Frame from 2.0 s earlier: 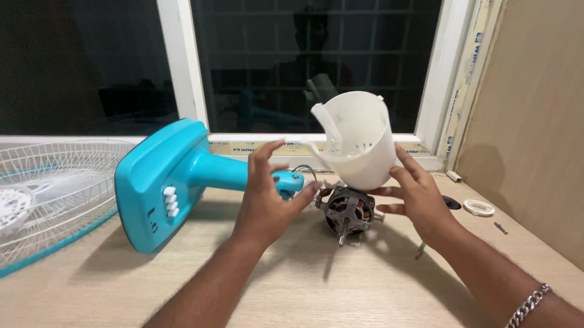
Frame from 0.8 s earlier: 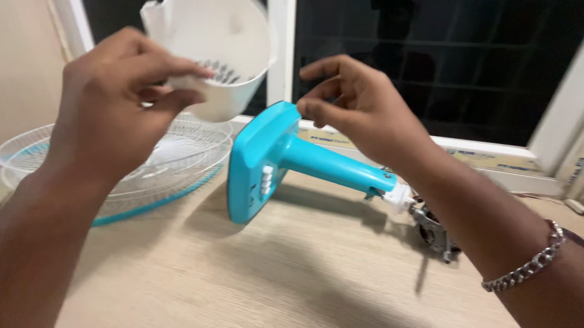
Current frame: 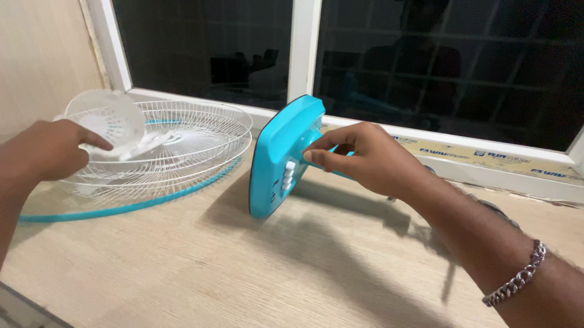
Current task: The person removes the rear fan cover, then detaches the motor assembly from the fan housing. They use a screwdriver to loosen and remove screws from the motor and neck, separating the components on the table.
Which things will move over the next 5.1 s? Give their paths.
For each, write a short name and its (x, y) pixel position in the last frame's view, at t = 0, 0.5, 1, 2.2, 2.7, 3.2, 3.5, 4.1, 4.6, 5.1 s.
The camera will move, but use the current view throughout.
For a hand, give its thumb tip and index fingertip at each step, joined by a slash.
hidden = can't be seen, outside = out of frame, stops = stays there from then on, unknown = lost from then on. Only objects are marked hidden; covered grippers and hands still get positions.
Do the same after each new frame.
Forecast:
white plastic motor cover: (103, 123) (167, 143) (167, 143) hidden hidden hidden hidden hidden hidden hidden
turquoise fan stand with motor: (315, 151) (315, 151) (315, 151) (326, 155) (320, 142) (319, 141) (316, 139) stops
white oscillation knob: (531, 242) (531, 242) (531, 242) (532, 251) (513, 232) (504, 228) (502, 226) (503, 229) stops
left hand: (75, 157)/(104, 148) (190, 113)/(180, 104) (418, 160)/(411, 162) (426, 181)/(431, 196) (399, 166)/(419, 185) (409, 176)/(435, 187) stops
right hand: (304, 160)/(313, 159) (367, 152)/(369, 150) (476, 171)/(474, 172) (518, 263)/(527, 260) (504, 245)/(500, 230) (513, 237)/(496, 236) (516, 230)/(497, 243) (509, 240)/(511, 221) (497, 238)/(523, 220) (500, 241)/(520, 223)

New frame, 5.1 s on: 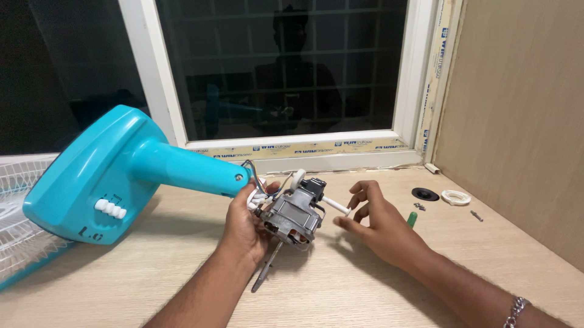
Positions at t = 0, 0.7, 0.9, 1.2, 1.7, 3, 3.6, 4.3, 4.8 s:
white oscillation knob: (338, 206) (337, 206) (338, 206) (336, 205) (337, 202) (344, 196) (342, 197) (341, 198) (368, 193)
right hand: (337, 215)/(353, 195) (345, 203)/(349, 202) (340, 213)/(349, 205) (343, 206)/(347, 208) (347, 200)/(352, 196) (358, 196)/(353, 215) (355, 201)/(354, 212) (355, 200)/(353, 206) (380, 188)/(363, 200)

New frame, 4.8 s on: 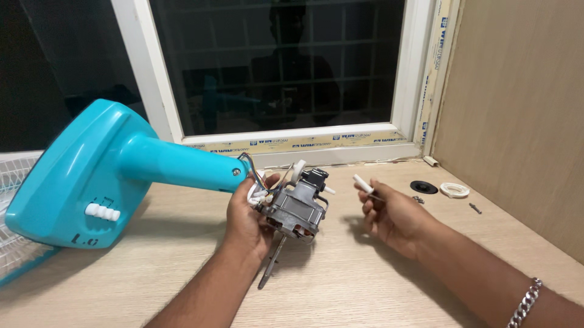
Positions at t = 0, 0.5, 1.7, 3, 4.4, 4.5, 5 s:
turquoise fan stand with motor: (164, 162) (168, 167) (183, 179) (199, 182) (192, 180) (194, 180) (186, 175)
white oscillation knob: (363, 185) (391, 165) (493, 209) stops
green screwdriver: (411, 213) (411, 213) (411, 213) (401, 164) (359, 187) (359, 190) (321, 242)
left hand: (250, 178)/(277, 175) (259, 179)/(283, 180) (271, 180)/(287, 188) (280, 185)/(289, 210) (244, 188)/(239, 181) (247, 189)/(243, 183) (246, 185)/(230, 171)
right hand: (375, 181)/(358, 193) (388, 165)/(390, 168) (500, 210)/(493, 209) (400, 177)/(398, 179) (338, 205)/(355, 189) (338, 235)/(350, 185) (329, 238)/(338, 234)

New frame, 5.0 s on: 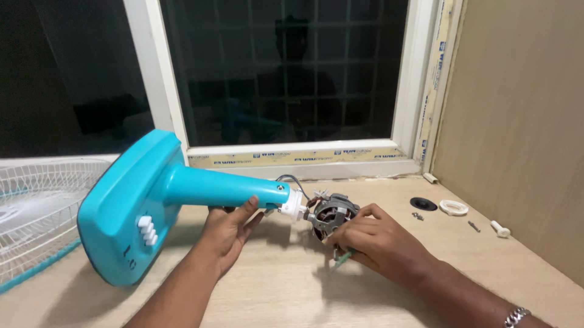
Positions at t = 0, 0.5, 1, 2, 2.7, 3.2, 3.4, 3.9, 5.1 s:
turquoise fan stand with motor: (201, 187) (188, 187) (198, 178) (205, 203) (204, 199) (200, 198) (200, 199) (199, 198) (201, 194)
green screwdriver: (344, 258) (389, 173) (392, 129) (349, 172) (285, 213) (290, 193) (282, 214) (283, 213) (277, 207)
left hand: (258, 198)/(241, 184) (242, 192)/(233, 179) (225, 189)/(236, 181) (239, 208)/(247, 203) (234, 203)/(247, 201) (235, 207)/(244, 199) stops
right hand: (338, 254)/(347, 249) (360, 178)/(377, 187) (355, 140)/(376, 148) (329, 180)/(334, 189) (269, 239)/(282, 210) (271, 210)/(276, 185) (276, 241)/(269, 211) (261, 237)/(281, 212) (265, 223)/(279, 194)

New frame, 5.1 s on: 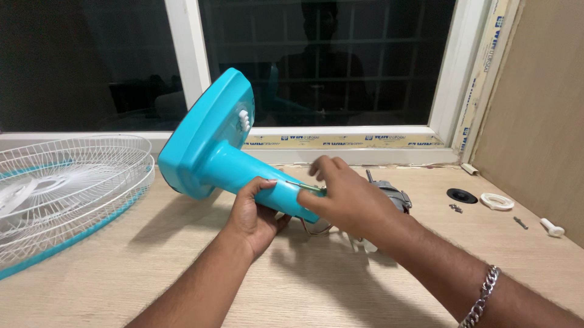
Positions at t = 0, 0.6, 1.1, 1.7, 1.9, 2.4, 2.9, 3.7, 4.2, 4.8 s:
green screwdriver: (312, 189) (315, 187) (368, 166) (471, 169) (495, 179) (516, 199) (527, 188) (394, 140) (340, 161) (337, 179)
white wing bolt: hidden hidden (359, 172) (467, 169) (499, 182) (517, 203) (520, 216) stops
left hand: (270, 182)/(275, 177) (271, 183)/(278, 175) (269, 184)/(277, 184) (270, 176)/(269, 182) (266, 174)/(264, 179) (262, 174)/(226, 183) (289, 174)/(303, 193) (300, 182)/(308, 189) (292, 185)/(292, 178) (295, 183)/(292, 175)
right hand: (302, 203)/(316, 175) (312, 202)/(304, 200) (348, 187)/(354, 170) (455, 180)/(454, 171) (486, 191)/(480, 180) (508, 211)/(512, 202) (520, 196)/(522, 185) (384, 147)/(389, 141) (331, 166)/(330, 156) (335, 183)/(338, 164)

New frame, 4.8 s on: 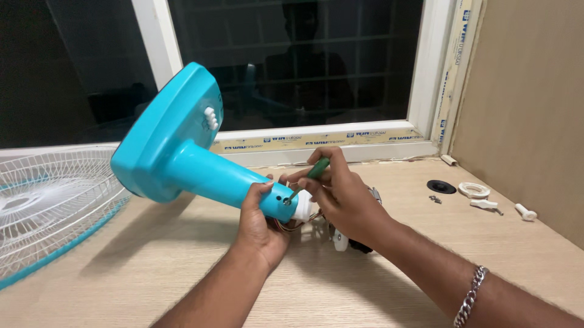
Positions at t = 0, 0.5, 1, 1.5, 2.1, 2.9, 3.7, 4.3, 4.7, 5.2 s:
green screwdriver: (308, 179) (307, 180) (307, 180) (305, 181) (294, 183) (285, 194) (289, 178) (286, 176) (283, 174) (292, 169)
right hand: (307, 182)/(309, 164) (304, 190)/(301, 167) (303, 187)/(303, 169) (299, 183)/(295, 163) (284, 186)/(273, 163) (290, 147)/(300, 188) (275, 189)/(274, 140) (282, 178)/(269, 158) (280, 179)/(271, 154) (293, 164)/(285, 147)

